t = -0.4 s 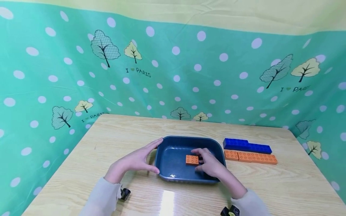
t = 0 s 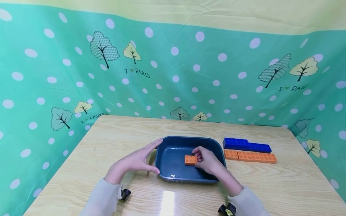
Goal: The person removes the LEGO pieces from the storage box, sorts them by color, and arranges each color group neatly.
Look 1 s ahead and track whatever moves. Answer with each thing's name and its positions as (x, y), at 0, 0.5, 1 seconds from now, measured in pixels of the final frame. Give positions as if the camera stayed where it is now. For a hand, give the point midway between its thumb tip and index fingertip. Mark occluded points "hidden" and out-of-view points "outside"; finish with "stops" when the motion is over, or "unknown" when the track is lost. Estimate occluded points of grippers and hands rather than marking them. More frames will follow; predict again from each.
small orange LEGO brick: (191, 160) (189, 155) (234, 143)
right hand: (192, 162) (191, 155) (238, 144)

